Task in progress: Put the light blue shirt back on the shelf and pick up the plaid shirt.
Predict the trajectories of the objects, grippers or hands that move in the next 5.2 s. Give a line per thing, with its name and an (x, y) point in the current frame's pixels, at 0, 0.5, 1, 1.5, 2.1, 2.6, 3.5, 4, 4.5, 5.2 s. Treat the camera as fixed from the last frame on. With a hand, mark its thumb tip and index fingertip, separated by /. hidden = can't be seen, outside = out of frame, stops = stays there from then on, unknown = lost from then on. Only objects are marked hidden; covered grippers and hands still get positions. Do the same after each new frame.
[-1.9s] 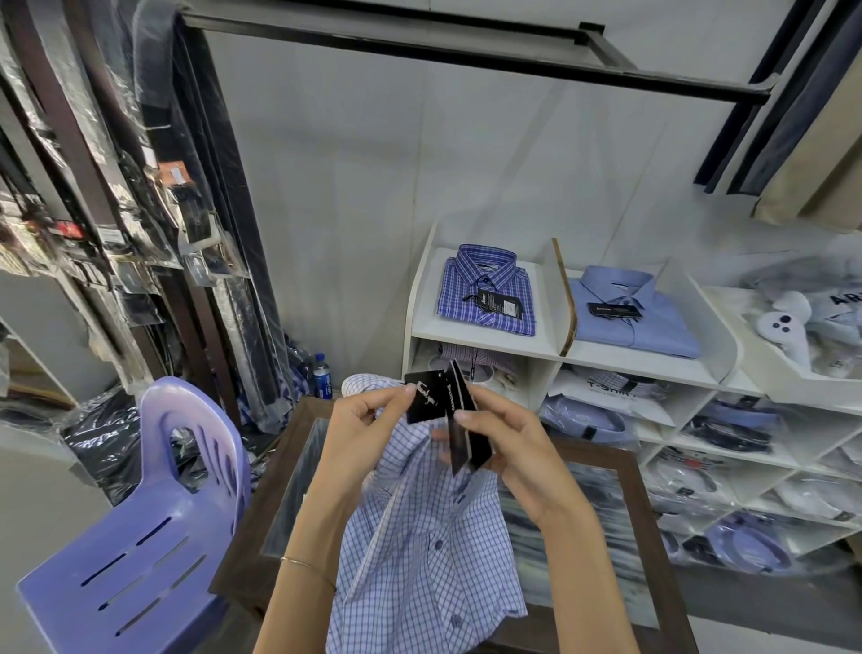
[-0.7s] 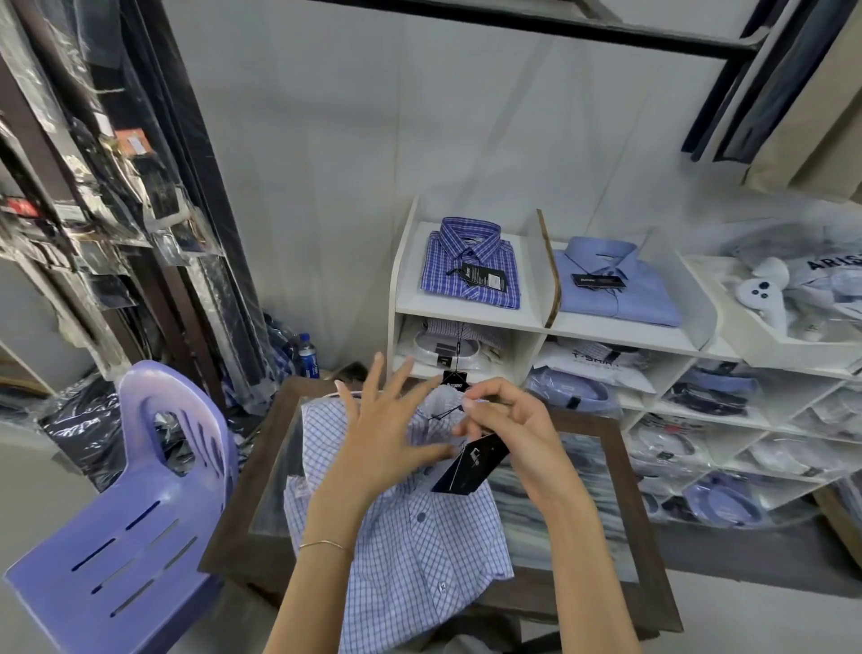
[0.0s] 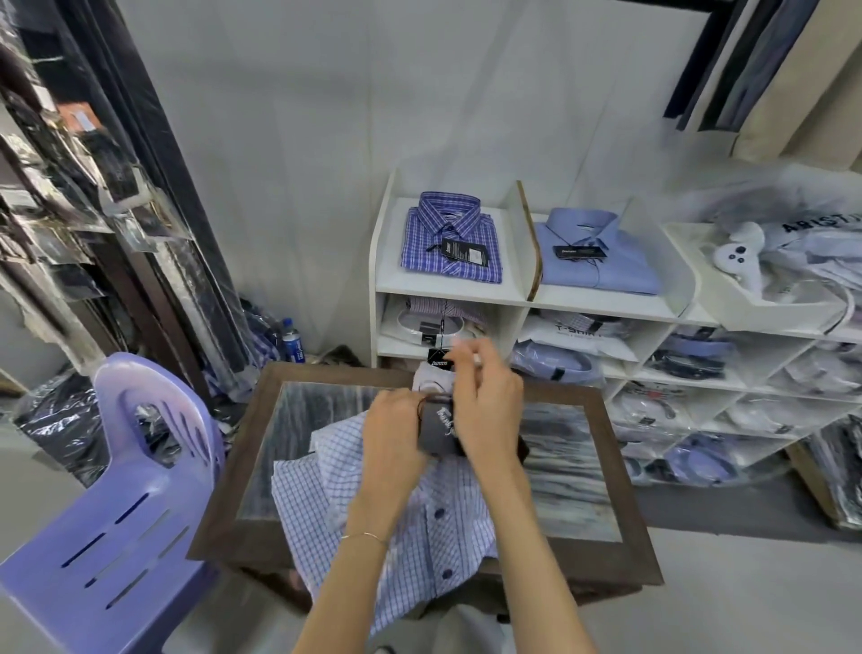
light blue and white checked short-sleeve shirt: (397, 519) (391, 505) (396, 505) (389, 504) (377, 506) (373, 476) (305, 384) (420, 225) (622, 93) (650, 81)
left hand: (433, 406)/(432, 423) (400, 382)/(396, 410) (401, 376)/(401, 401) (397, 406)/(379, 416) (268, 426)/(278, 469) (310, 377)/(321, 365) (140, 197)/(188, 200) outside outside unknown
right hand: (464, 341)/(454, 357) (493, 339)/(483, 348) (477, 344)/(467, 354) (461, 365)/(456, 375) (426, 413)/(423, 426) (426, 427)/(411, 432) (424, 266)/(417, 272) outside/(641, 1) outside unknown

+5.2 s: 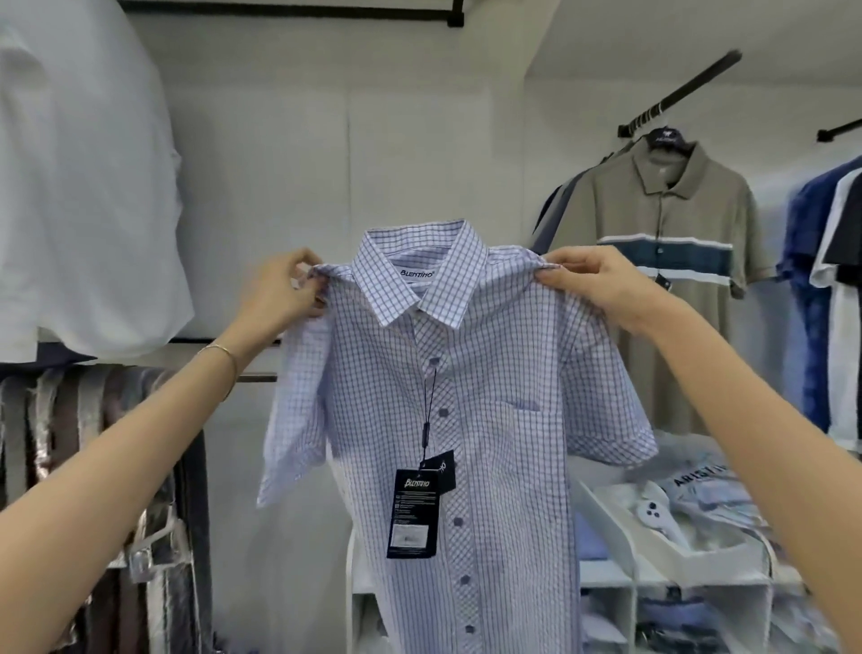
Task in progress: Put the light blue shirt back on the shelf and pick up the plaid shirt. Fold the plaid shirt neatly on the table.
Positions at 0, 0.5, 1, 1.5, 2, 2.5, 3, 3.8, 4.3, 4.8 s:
light blue and white checked short-sleeve shirt: (455, 465) (436, 494) (472, 556) outside outside outside outside outside outside outside
left hand: (323, 275)/(325, 275) (405, 298)/(418, 309) (443, 435)/(466, 455) (508, 553)/(552, 611) (455, 653)/outside (452, 635)/(456, 631) outside/(400, 640) outside outside outside
right hand: (538, 276)/(527, 272) (461, 321)/(457, 313) (483, 350)/(480, 344) (566, 486)/(560, 485) (526, 643)/(528, 639) outside/(486, 646) outside outside outside outside

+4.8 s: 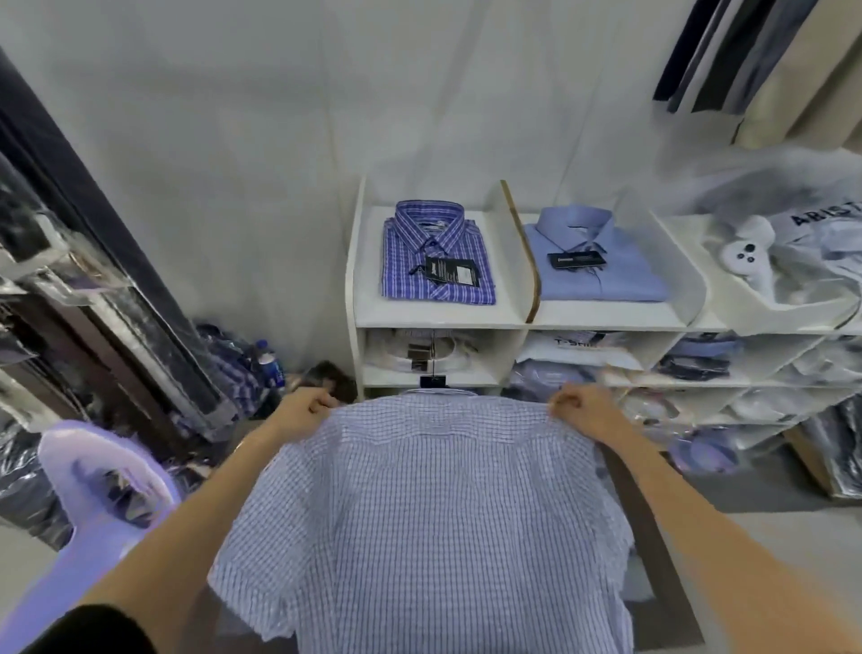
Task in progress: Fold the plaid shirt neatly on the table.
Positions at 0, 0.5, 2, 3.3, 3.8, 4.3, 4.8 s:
light blue and white checked short-sleeve shirt: (438, 539) (444, 518) (439, 553) (440, 553) (431, 509) (443, 494) (428, 531)
left hand: (322, 416)/(331, 416) (329, 370)/(324, 386) (280, 584)/(273, 606) (396, 496)/(405, 489) (577, 499)/(585, 461) (556, 485)/(560, 455) (396, 462)/(415, 430)
right hand: (550, 412)/(552, 414) (546, 402)/(560, 402) (595, 577)/(620, 582) (617, 499)/(636, 491) (597, 455)/(605, 467) (628, 466)/(637, 453) (451, 455)/(446, 447)

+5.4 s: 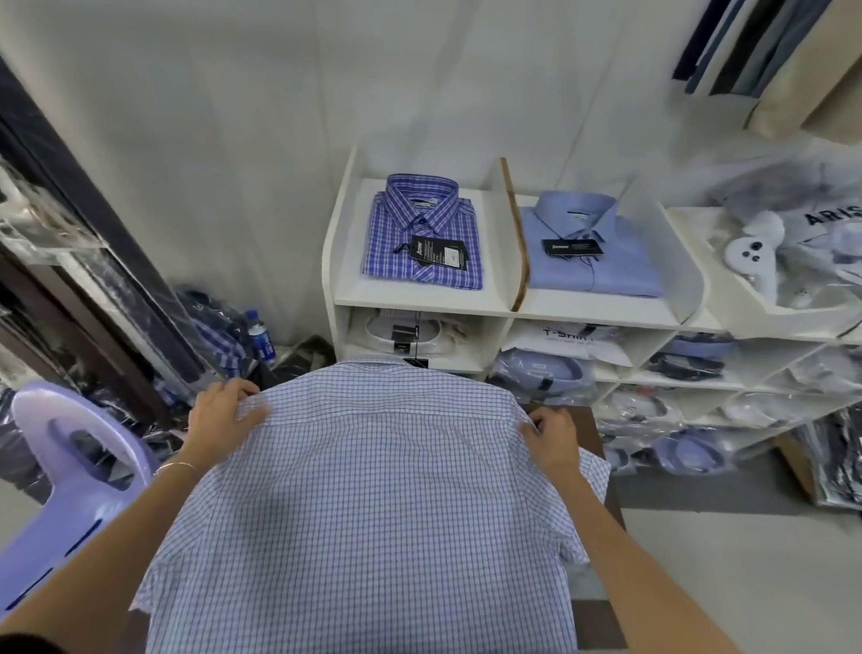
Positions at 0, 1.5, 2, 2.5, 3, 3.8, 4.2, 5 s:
light blue and white checked short-sleeve shirt: (374, 526) (428, 523) (464, 524) (478, 534) (507, 565) (500, 506) (475, 498) (488, 502)
left hand: (266, 411)/(256, 404) (260, 440)/(248, 459) (173, 574)/(201, 570) outside outside (383, 540)/(374, 553) (379, 522)/(380, 543) (385, 608)/(358, 647)
right hand: (516, 427)/(523, 432) (355, 449)/(347, 475) (353, 476)/(359, 467) (361, 474)/(357, 477) (434, 402)/(430, 411) (439, 369)/(437, 373) (388, 359)/(388, 364) (386, 564)/(392, 543)

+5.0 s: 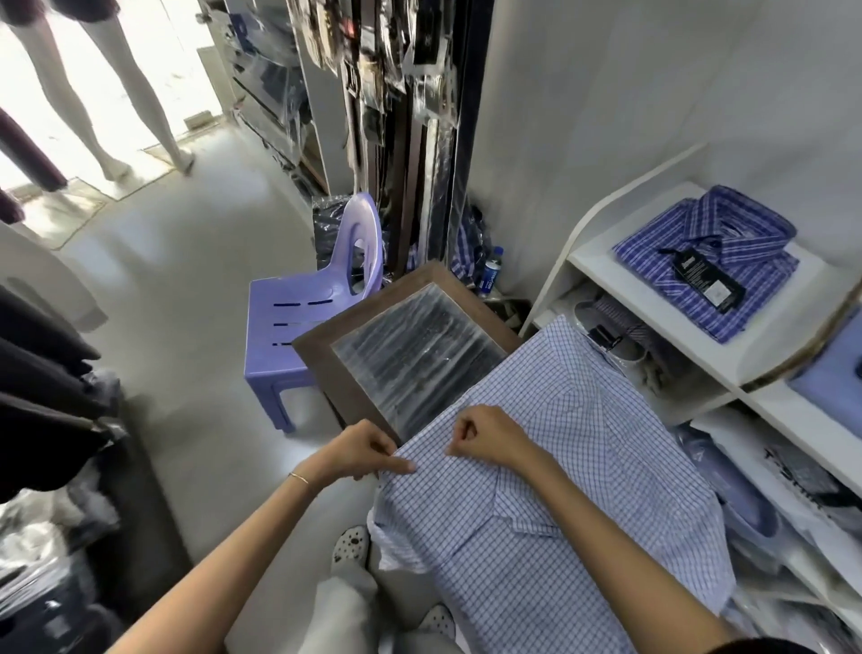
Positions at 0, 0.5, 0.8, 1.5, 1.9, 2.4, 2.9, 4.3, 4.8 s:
light blue and white checked short-sleeve shirt: (552, 499) (538, 516) (536, 520) (551, 522) (552, 524) (552, 523) (562, 529) (528, 486) (542, 494)
left hand: (420, 469)/(386, 474) (364, 546)/(342, 551) outside (440, 577)/(414, 576) (416, 559)/(395, 583) (555, 562)/(549, 515) (553, 488)/(555, 495) (458, 404)/(451, 410) (510, 425)/(534, 410)
right hand: (443, 453)/(457, 447) (443, 450)/(459, 449) (442, 453)/(459, 450) (440, 452)/(458, 448) (459, 434)/(466, 439) (584, 472)/(616, 494) (607, 449)/(615, 484) (562, 317)/(562, 318) (550, 384)/(575, 355)

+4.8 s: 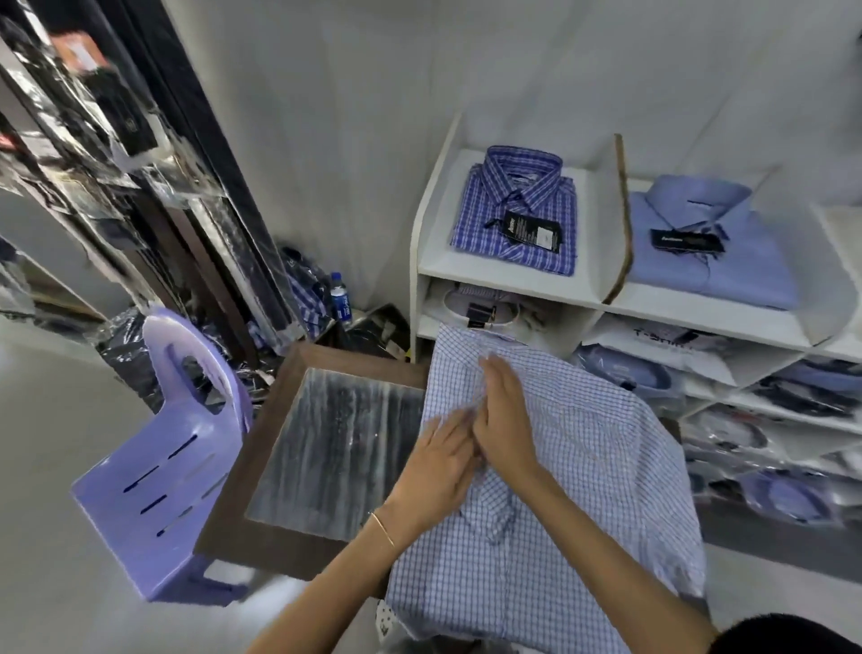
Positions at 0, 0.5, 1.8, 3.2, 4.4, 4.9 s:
light blue and white checked short-sleeve shirt: (539, 499) (540, 506) (546, 528) (477, 499) stops
left hand: (474, 459)/(482, 429) (482, 440)/(484, 415) (664, 420)/(655, 417) (514, 353)/(516, 352) (512, 433)/(519, 428) (457, 571)/(451, 561)
right hand: (481, 398)/(483, 359) (514, 470)/(516, 433) outside (473, 600)/(504, 621) (444, 631)/(461, 625) outside

